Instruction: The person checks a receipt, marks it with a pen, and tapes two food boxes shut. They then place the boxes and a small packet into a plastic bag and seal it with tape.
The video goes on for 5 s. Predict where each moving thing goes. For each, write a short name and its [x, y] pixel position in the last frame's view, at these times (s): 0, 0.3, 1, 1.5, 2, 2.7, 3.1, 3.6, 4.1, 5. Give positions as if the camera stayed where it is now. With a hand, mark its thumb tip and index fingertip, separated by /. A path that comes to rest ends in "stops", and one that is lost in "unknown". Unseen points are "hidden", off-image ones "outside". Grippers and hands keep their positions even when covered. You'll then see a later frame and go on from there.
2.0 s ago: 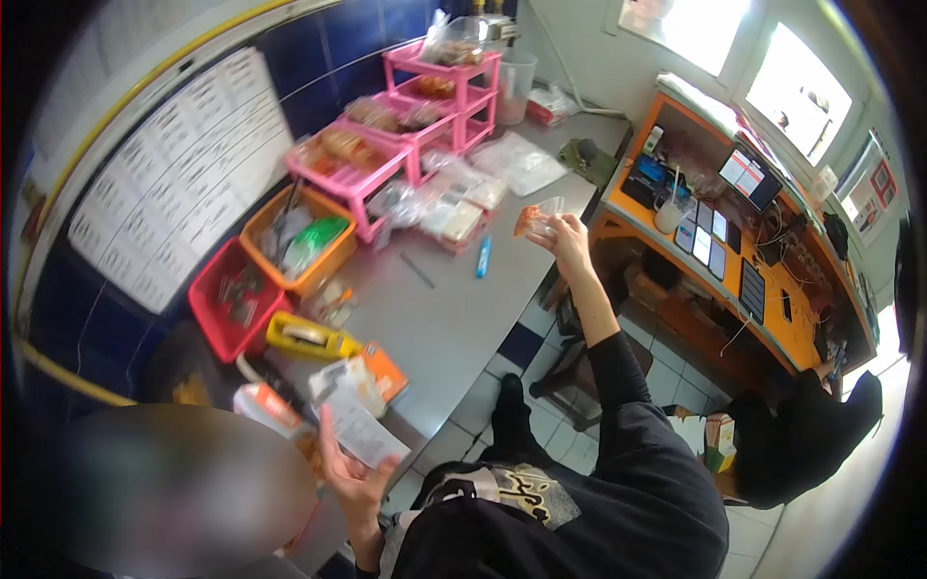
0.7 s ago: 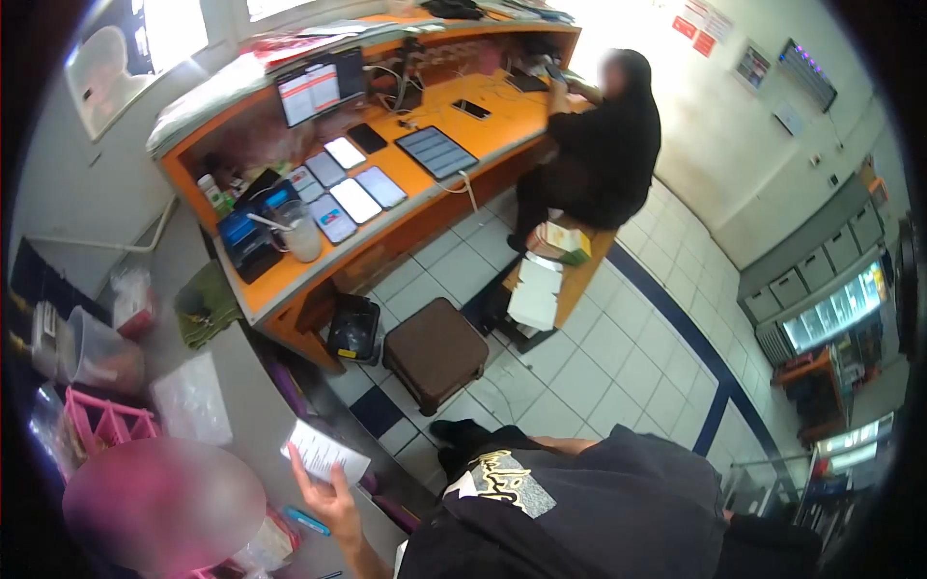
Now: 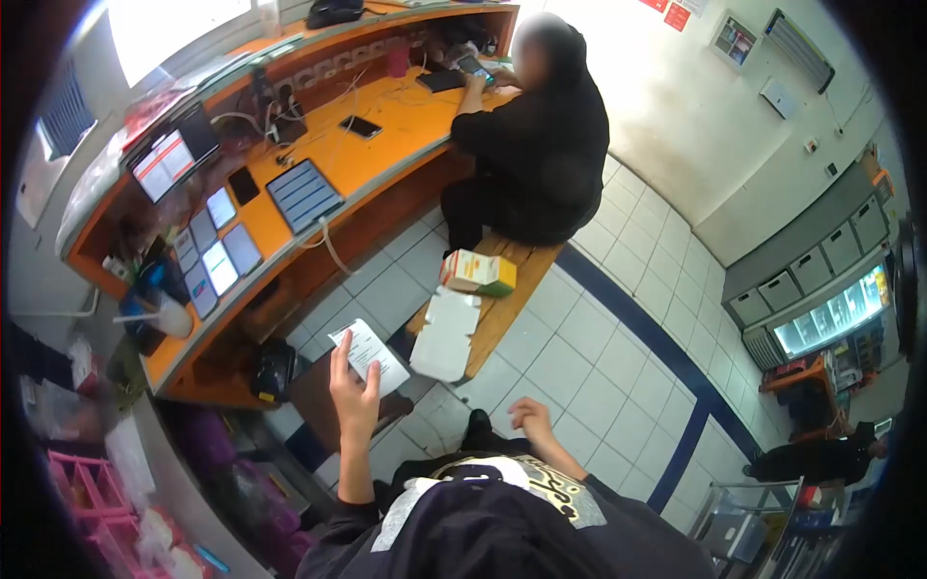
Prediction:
white paper receipt: [371, 356] [437, 239] [421, 123] stops
left hand: [374, 362]/[351, 329] [440, 245]/[420, 211] [429, 127]/[412, 110] [434, 130]/[414, 120] stops
right hand: [518, 417]/[505, 408] [596, 343]/[594, 338] [576, 252]/[575, 250] [443, 144]/[438, 134] [426, 137]/[428, 132] stops

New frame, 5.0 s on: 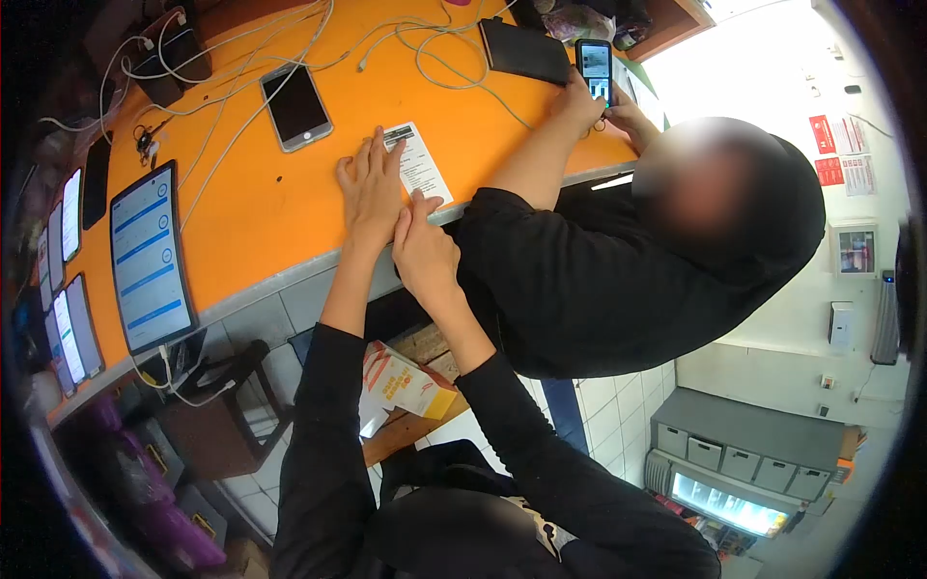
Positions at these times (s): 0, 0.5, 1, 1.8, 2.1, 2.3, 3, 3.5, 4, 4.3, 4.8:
right hand: [403, 209]/[422, 190] [404, 209]/[421, 191] [403, 211]/[421, 191] [402, 213]/[421, 191] [402, 213]/[421, 192] [401, 211]/[420, 189] [335, 327]/[318, 305] [339, 317]/[327, 305] [348, 318]/[328, 302] stops

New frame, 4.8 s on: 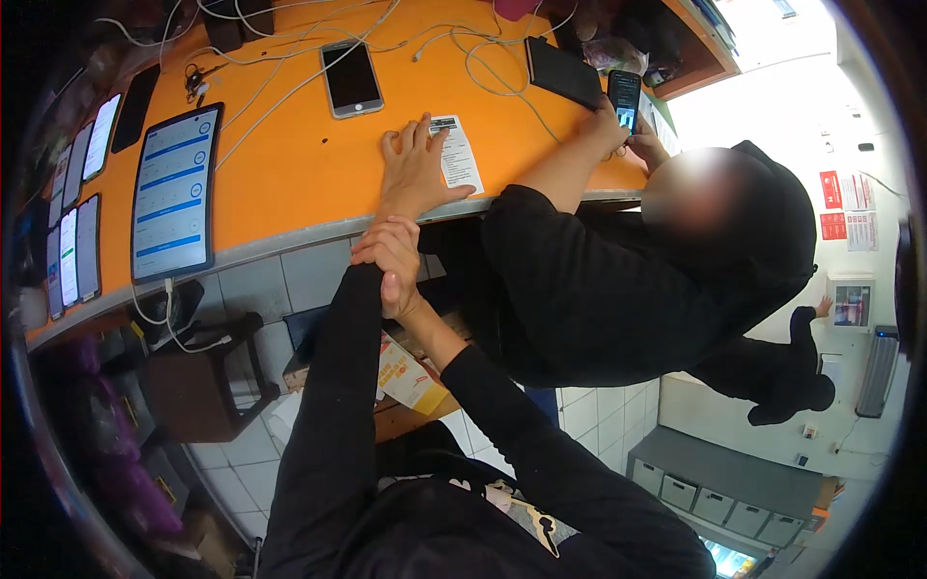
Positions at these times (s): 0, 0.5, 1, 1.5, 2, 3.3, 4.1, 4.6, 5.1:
white paper receipt: [456, 156] [457, 155] [456, 155] [411, 161] [395, 457] hidden outside outside outside
left hand: [469, 188]/[444, 127] [467, 187]/[443, 127] [467, 187]/[443, 127] [435, 184]/[401, 139] [411, 479]/[373, 446] unknown

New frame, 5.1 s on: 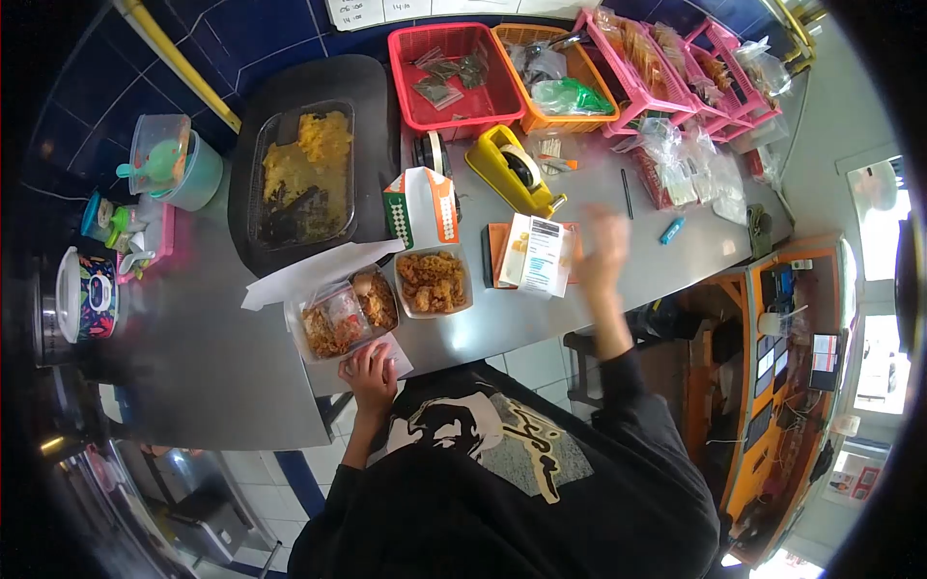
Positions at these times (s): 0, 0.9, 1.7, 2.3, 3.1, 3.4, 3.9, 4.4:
blue highlighter pen: [672, 230] [471, 385] [448, 335] [428, 331] [415, 337] [411, 342] [409, 350] [414, 352]
left hand: [390, 357]/[386, 343] [426, 413]/[427, 409] [385, 387]/[375, 374] stops
right hand: [578, 226]/[583, 211] [450, 385]/[448, 386] [409, 340]/[427, 332] [391, 332]/[402, 331] [389, 338]/[400, 339] [389, 341]/[401, 341] [387, 348]/[399, 346] [397, 348]/[407, 349]

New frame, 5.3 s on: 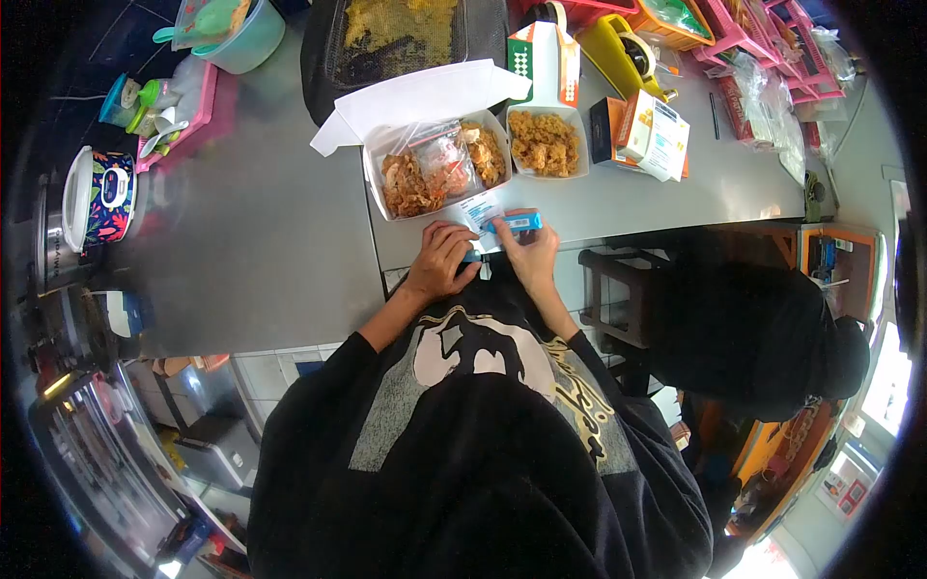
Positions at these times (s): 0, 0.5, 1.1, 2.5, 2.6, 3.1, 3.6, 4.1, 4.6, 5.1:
blue highlighter pen: [516, 223] [514, 233] [612, 159] [603, 149] stops
large red food box: [437, 165] [437, 165] [437, 165] [447, 164] [443, 166] [429, 184] [425, 189] [421, 191] [428, 185] [439, 178]
left hand: [476, 258]/[469, 245] [485, 249]/[480, 232] [432, 140]/[414, 107] [384, 176]/[369, 155] [371, 185]/[363, 160] [374, 192]/[359, 165] [386, 209]/[367, 173] [383, 172]/[364, 157] [422, 230]/[403, 156] [430, 242]/[417, 165]
right hand: [500, 217]/[512, 216] [506, 226]/[512, 221] [604, 158]/[608, 149] [494, 117]/[472, 108] [493, 122]/[473, 111] [486, 139]/[472, 133] [483, 168]/[482, 127] [452, 179]/[439, 139] [486, 200]/[427, 151] [472, 213]/[428, 174]

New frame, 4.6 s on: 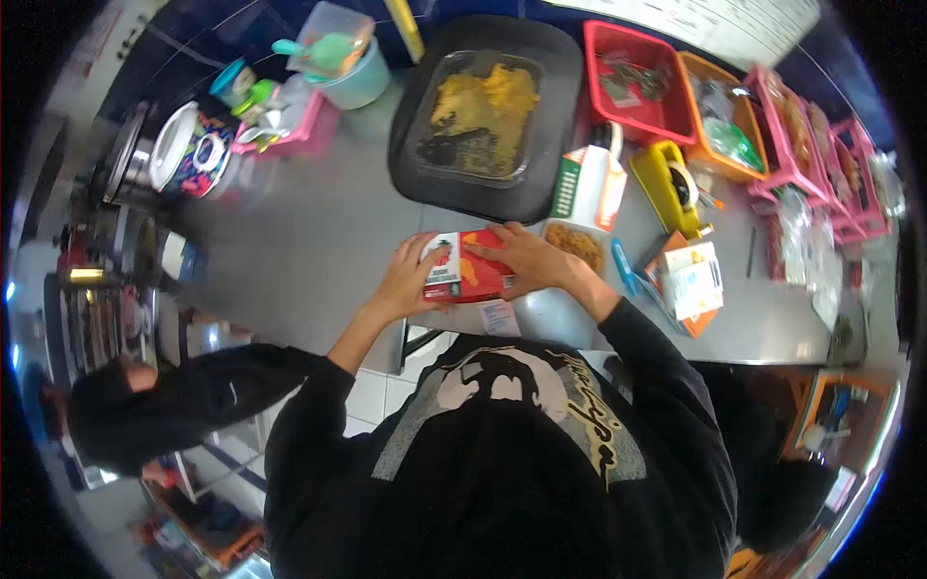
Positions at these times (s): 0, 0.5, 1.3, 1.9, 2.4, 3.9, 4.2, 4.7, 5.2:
small white, orange and green food box: [577, 243] [577, 243] [577, 243] [577, 243] [577, 243] [577, 243] [574, 253] [596, 284] [613, 295]
stack of flat orange and white cartons: [688, 282] [688, 282] [699, 278] [745, 257] [737, 256] stops
left hand: [447, 304]/[449, 240] [452, 314]/[457, 252] [469, 299]/[464, 250] [479, 305]/[466, 257] [476, 301]/[457, 256] [479, 304]/[489, 276] [450, 270]/[448, 248] [537, 285]/[561, 252] [589, 310]/[585, 280]
right hand: [505, 296]/[468, 242] [492, 302]/[464, 262] [652, 287]/[663, 281] [710, 260]/[725, 259] [695, 212]/[693, 220] [565, 215]/[576, 210] [553, 184]/[594, 157] [577, 333]/[579, 317] [625, 336]/[650, 323]

